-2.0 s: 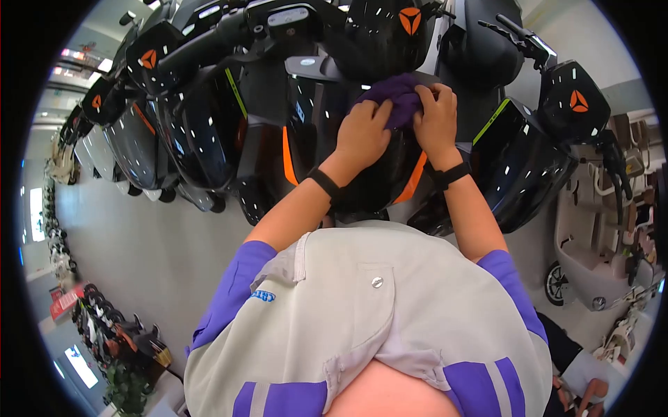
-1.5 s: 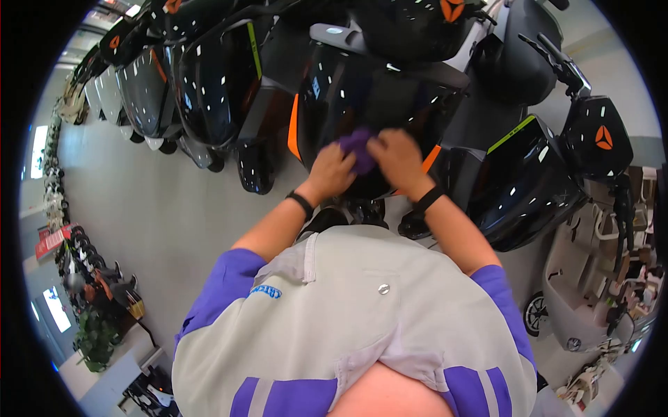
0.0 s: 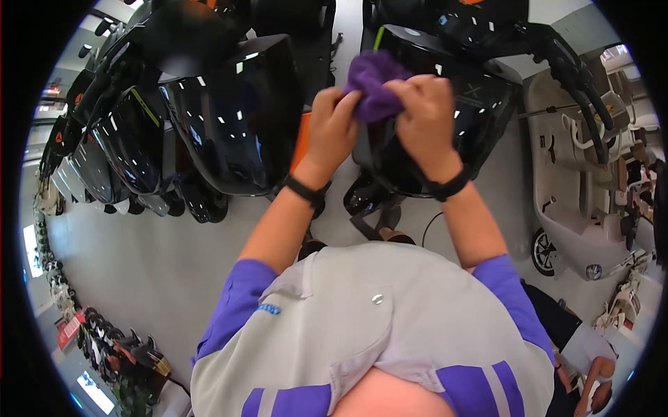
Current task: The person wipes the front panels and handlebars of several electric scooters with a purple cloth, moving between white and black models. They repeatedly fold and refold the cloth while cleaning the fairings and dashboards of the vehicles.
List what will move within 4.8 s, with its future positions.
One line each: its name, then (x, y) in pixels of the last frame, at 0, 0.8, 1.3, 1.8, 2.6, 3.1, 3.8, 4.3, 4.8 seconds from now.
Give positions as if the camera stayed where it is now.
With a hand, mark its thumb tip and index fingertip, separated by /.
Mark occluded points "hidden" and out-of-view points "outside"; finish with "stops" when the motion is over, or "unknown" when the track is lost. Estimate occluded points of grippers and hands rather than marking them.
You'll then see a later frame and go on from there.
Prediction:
purple cloth: (376, 85) (393, 52) (399, 61) (387, 153) (442, 172) (506, 101) (476, 83) (484, 67) (484, 63)
left hand: (349, 117)/(354, 96) (398, 83)/(381, 61) (399, 102)/(381, 78) (392, 175)/(380, 161) (451, 191)/(433, 183) (518, 129)/(519, 112) (462, 112)/(462, 90) (460, 83)/(465, 68) (470, 76)/(478, 61)
right hand: (401, 103)/(386, 92) (403, 72)/(391, 61) (401, 93)/(391, 82) (394, 170)/(383, 166) (466, 187)/(453, 186) (513, 116)/(510, 103) (482, 100)/(482, 81) (502, 92)/(503, 83) (498, 80)/(492, 64)

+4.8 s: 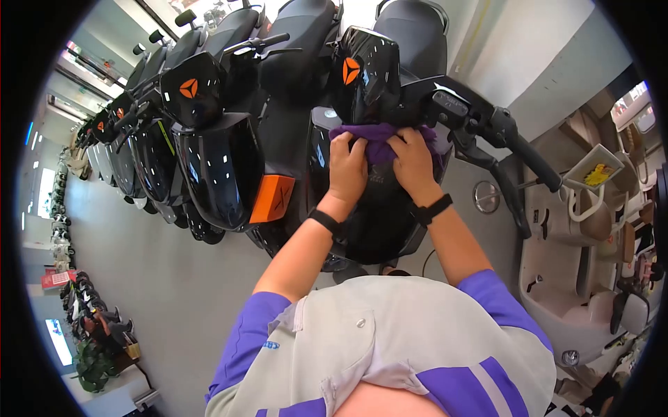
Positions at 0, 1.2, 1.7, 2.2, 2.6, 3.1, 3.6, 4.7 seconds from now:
purple cloth: (378, 140) (405, 151) (474, 135) (499, 139) (501, 155) (341, 95) (366, 56) (334, 190)
left hand: (362, 155)/(367, 139) (383, 152)/(385, 139) (455, 143)/(473, 126) (497, 133)/(505, 124) (465, 161)/(477, 150) (347, 100)/(344, 86) (358, 60)/(350, 35) (318, 195)/(323, 181)
right hand: (399, 154)/(388, 140) (414, 182)/(411, 160) (479, 166)/(478, 148) (522, 167)/(519, 149) (490, 191)/(487, 176) (366, 128)/(361, 117) (371, 97)/(367, 71) (348, 218)/(338, 202)

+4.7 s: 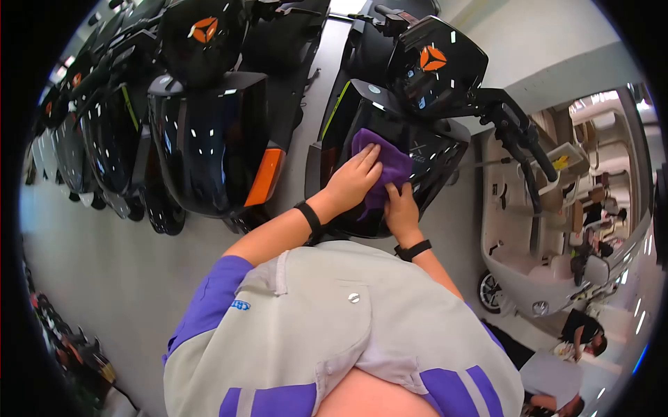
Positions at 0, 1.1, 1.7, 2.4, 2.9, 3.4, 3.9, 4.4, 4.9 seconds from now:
purple cloth: (382, 167) (201, 112) (155, 113) (156, 104) (171, 119) (176, 160) (140, 156) (93, 153) (87, 140)
left hand: (367, 172)/(376, 158) (186, 145)/(187, 120) (150, 136)/(146, 113) (150, 121)/(143, 103) (156, 142)/(156, 113) (159, 168)/(167, 155) (120, 155)/(122, 147) (97, 179)/(90, 167) (87, 151)/(86, 145)
right hand: (389, 194)/(384, 179) (226, 143)/(215, 122) (159, 139)/(146, 125) (146, 131)/(140, 113) (177, 150)/(168, 134) (185, 180)/(177, 160) (141, 158)/(131, 148) (91, 173)/(87, 164) (78, 155)/(76, 148)

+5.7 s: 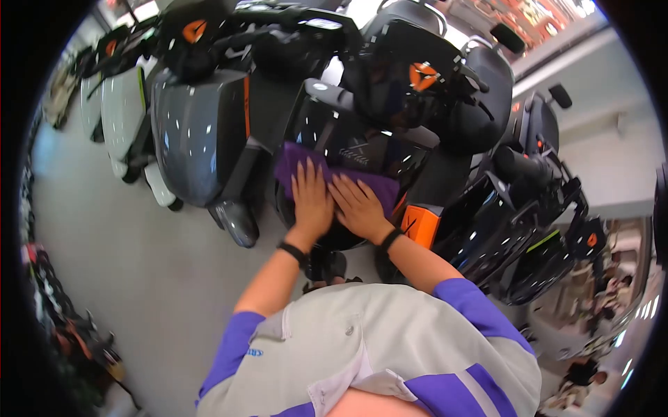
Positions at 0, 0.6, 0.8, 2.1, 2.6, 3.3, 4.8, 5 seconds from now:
purple cloth: (334, 179) (375, 193) (376, 184) (178, 139) (177, 172) (161, 143) (197, 146) (201, 144)
left hand: (331, 189)/(320, 162) (378, 219)/(389, 199) (375, 211)/(394, 198) (179, 163)/(174, 147) (178, 185)/(166, 172) (162, 153)/(153, 146) (184, 161)/(192, 142) (186, 155)/(198, 142)
right hand: (338, 208)/(331, 182) (374, 218)/(388, 206) (374, 220)/(392, 204) (190, 154)/(181, 142) (184, 182)/(175, 174) (155, 158)/(153, 151) (194, 163)/(193, 153) (206, 161)/(206, 153)

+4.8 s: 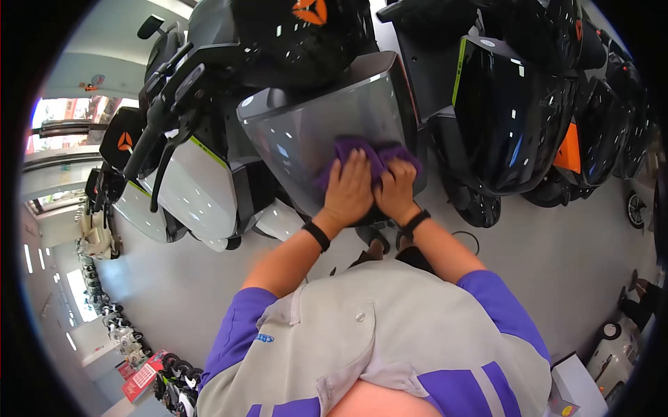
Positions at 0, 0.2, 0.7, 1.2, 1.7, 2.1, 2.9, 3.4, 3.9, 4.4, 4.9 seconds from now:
purple cloth: (372, 161) (377, 155) (383, 127) (369, 75) (258, 114) (297, 124) (325, 51) outside (334, 108) (212, 131) (121, 112)
left hand: (365, 186)/(364, 160) (369, 178)/(379, 154) (384, 154)/(386, 126) (365, 114)/(360, 88) (248, 138)/(236, 120) (291, 165)/(291, 144) (306, 89)/(306, 64) (294, 22)/(291, 1) (319, 139)/(319, 110) (210, 183)/(198, 158) (147, 118)/(138, 115)
right hand: (375, 181)/(375, 170) (389, 171)/(392, 161) (405, 139)/(409, 118) (385, 70)/(374, 57) (242, 122)/(242, 116) (307, 128)/(296, 115) (323, 70)/(316, 40) (307, 9)/outside (354, 119)/(348, 81) (242, 115)/(213, 96) (122, 80)/(118, 78)

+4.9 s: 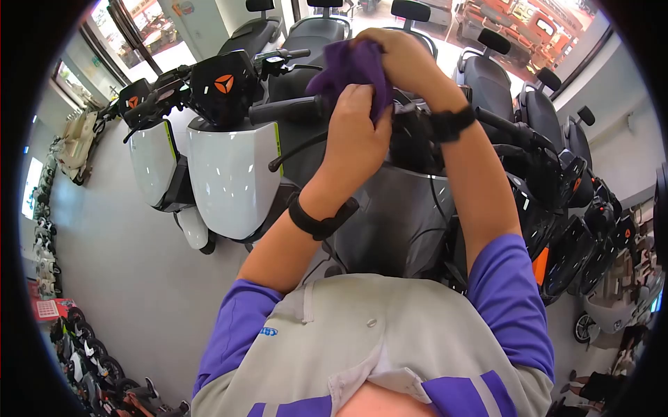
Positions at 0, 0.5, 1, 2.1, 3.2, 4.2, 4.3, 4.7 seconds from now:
purple cloth: (352, 75) (333, 74) (281, 96) (273, 132) (368, 211) (398, 187) (402, 224) (364, 198)
left hand: (390, 110)/(384, 101) (369, 113)/(366, 97) (263, 131)/(265, 110) (255, 182)/(256, 158) (334, 212)/(340, 201) (370, 207)/(375, 192) (376, 238)/(382, 228) (328, 198)/(328, 195)
right hand: (370, 57)/(359, 48) (363, 57)/(344, 46) (322, 92)/(305, 74) (311, 118)/(293, 104) (362, 233)/(355, 220) (390, 210)/(386, 192) (395, 242)/(393, 225) (369, 215)/(371, 199)

